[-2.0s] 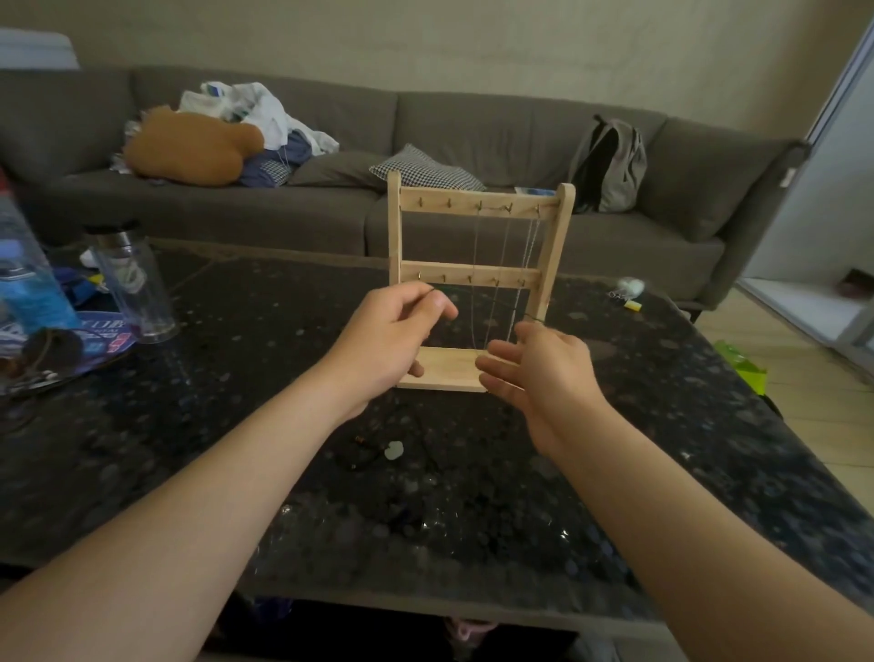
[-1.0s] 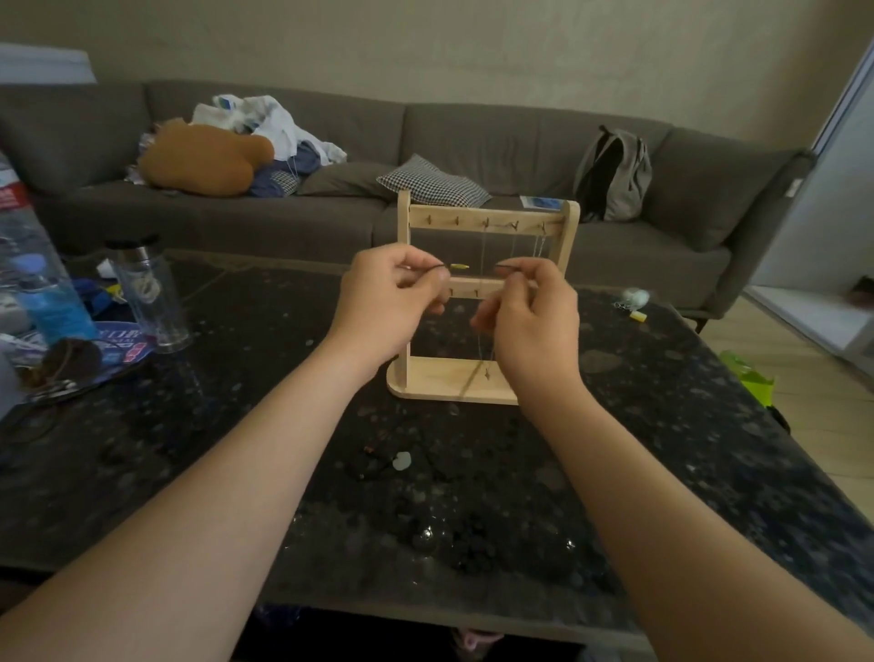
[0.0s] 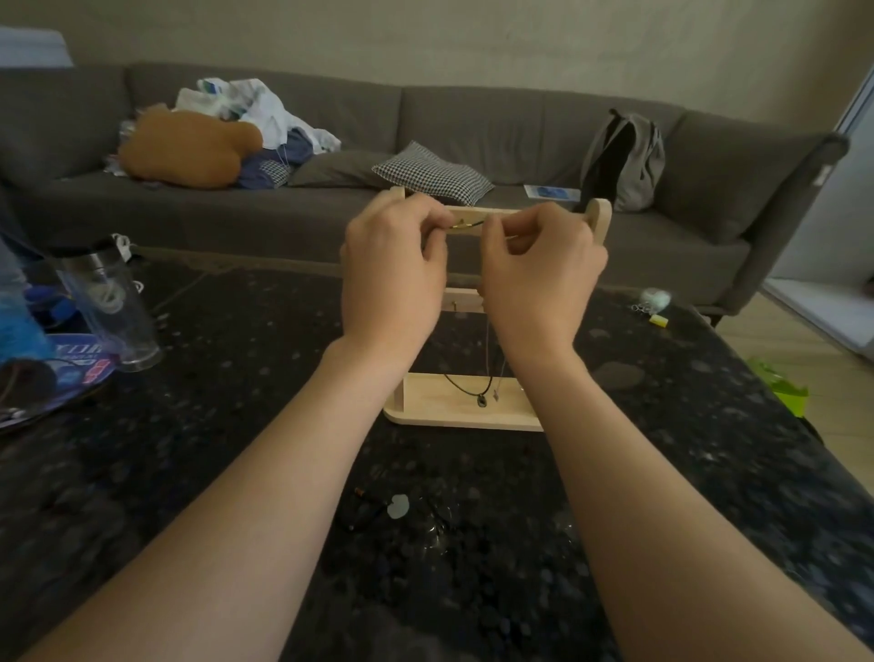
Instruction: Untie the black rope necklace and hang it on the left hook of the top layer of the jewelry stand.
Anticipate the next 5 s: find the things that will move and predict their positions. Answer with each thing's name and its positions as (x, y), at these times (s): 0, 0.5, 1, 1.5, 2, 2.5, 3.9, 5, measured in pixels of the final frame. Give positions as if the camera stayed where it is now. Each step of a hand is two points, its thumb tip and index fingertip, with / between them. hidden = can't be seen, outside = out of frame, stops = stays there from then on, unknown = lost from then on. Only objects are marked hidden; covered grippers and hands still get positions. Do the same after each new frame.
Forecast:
thin black cord necklace with gold clasp: (462, 311) (455, 313) (433, 326) (435, 330) (440, 319) (448, 330) stops
black rope necklace with pale jade pendant: (393, 509) (393, 509) (393, 509) (393, 509) (393, 509) (393, 509) (413, 462) (438, 434)
left hand: (435, 219)/(446, 210) (431, 219)/(431, 217) (440, 276)/(432, 256) (432, 295)/(433, 295) (449, 294)/(429, 292) (407, 410)/(397, 396) (446, 382)/(439, 384) (383, 292)/(396, 301)
right hand: (503, 211)/(502, 228) (491, 216)/(495, 235) (460, 259)/(464, 263) (461, 283)/(459, 294) (456, 285)/(461, 294) (464, 356)/(464, 381) (470, 399)/(470, 428) (493, 353)/(478, 343)

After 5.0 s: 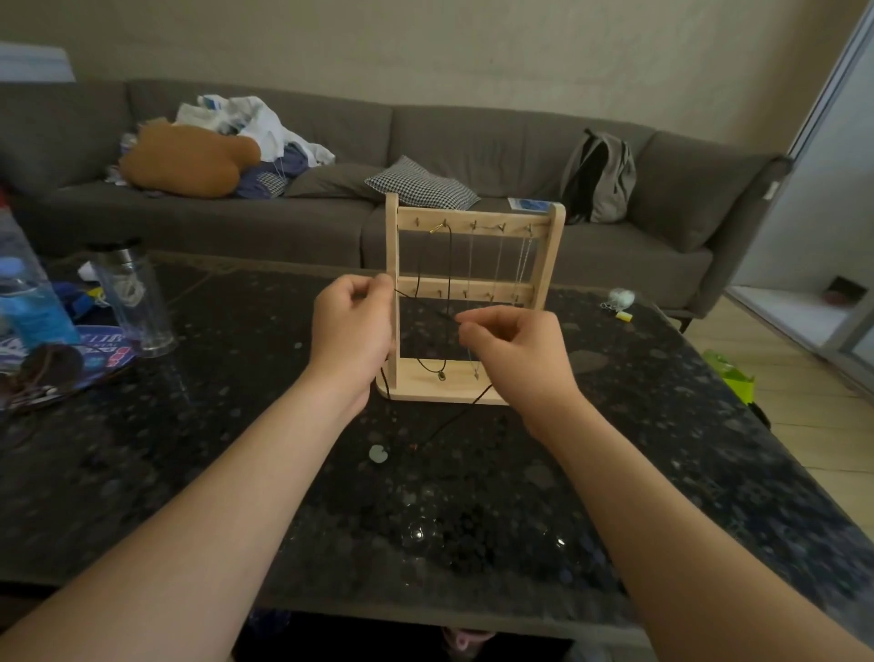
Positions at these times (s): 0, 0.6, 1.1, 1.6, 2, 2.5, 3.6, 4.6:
black rope necklace with pale jade pendant: (426, 389) (427, 404) (435, 406) (435, 409) (437, 408) (439, 410) (429, 383) (433, 368)
left hand: (381, 276)/(392, 284) (458, 327)/(462, 322) (446, 325)/(454, 318) (447, 324)/(455, 322) (441, 332)/(447, 330) (449, 337)/(453, 336) (375, 288)/(379, 312) (375, 273)/(384, 283)
right hand: (470, 325)/(459, 317) (470, 321)/(459, 323) (463, 323)/(453, 330) (464, 324)/(451, 334) (465, 330)/(453, 346) (463, 333)/(452, 349) (492, 333)/(466, 345) (494, 318)/(478, 326)

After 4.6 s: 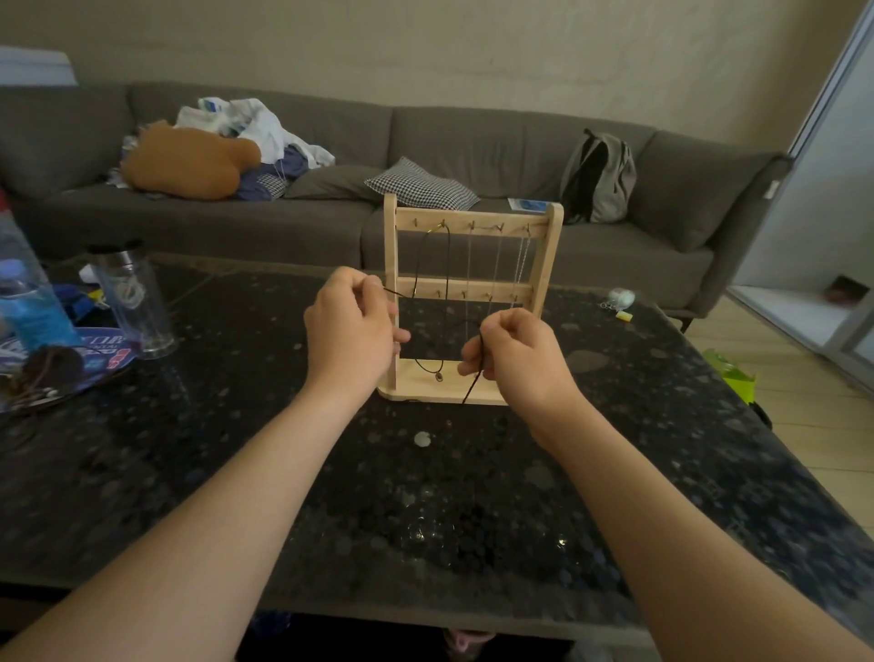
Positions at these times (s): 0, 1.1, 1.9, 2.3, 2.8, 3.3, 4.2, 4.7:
black rope necklace with pale jade pendant: (432, 369) (436, 370) (438, 365) (423, 371) (416, 317) (417, 266) (415, 298) (411, 294)
left hand: (373, 273)/(382, 283) (354, 275)/(375, 278) (387, 282)/(422, 289) (422, 276)/(448, 323) (396, 246)/(405, 274) (386, 196)/(383, 200) (401, 244)/(395, 232) (405, 267)/(396, 262)
right hand: (492, 318)/(476, 326) (500, 382)/(512, 387) (447, 320)/(437, 325) (439, 297)/(429, 311) (452, 261)/(455, 244) (450, 223)/(447, 201) (428, 258)/(409, 249) (428, 271)/(414, 268)

